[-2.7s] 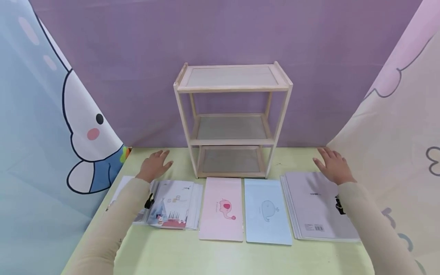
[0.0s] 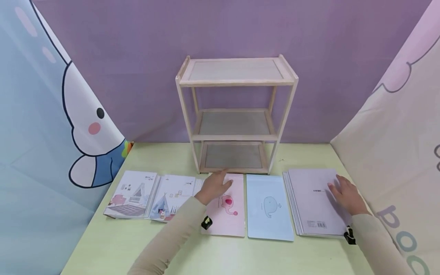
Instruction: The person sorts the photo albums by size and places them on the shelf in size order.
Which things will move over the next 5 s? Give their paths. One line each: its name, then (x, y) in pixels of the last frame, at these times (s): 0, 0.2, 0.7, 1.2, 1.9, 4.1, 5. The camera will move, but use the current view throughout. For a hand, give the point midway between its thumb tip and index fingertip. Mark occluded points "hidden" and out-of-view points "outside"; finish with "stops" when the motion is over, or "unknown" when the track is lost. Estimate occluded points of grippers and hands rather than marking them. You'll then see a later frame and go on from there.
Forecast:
left hand: (229, 175) (237, 178) (256, 184) (267, 186) (278, 190) (301, 208) unknown
right hand: (333, 180) (335, 181) (338, 185) (341, 188) (341, 188) (340, 191) (335, 200)

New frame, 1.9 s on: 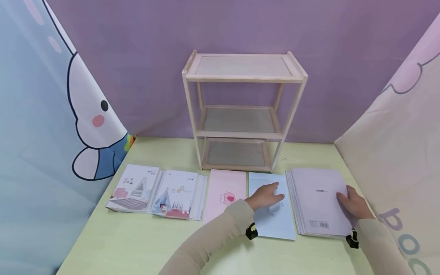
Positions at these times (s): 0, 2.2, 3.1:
left hand: (281, 189) (304, 208) unknown
right hand: (344, 189) (344, 192) (338, 201)

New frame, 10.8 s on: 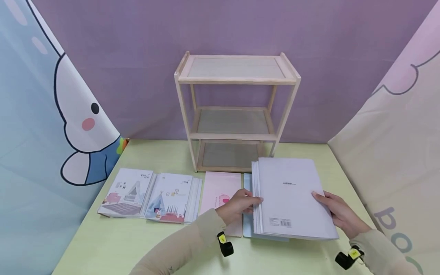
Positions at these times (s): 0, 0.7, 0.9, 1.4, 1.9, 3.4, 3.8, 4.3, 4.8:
stack of large white photo albums: (291, 197) (274, 195) (270, 193) (259, 191) (253, 187) (247, 169) (246, 165) (246, 158) (245, 153)
left hand: (257, 200) (240, 198) (235, 197) (226, 195) (217, 190) (207, 171) (206, 167) (205, 160) (201, 156)
right hand: (310, 193) (296, 192) (293, 191) (285, 190) (280, 186) (276, 170) (277, 165) (278, 158) (280, 154)

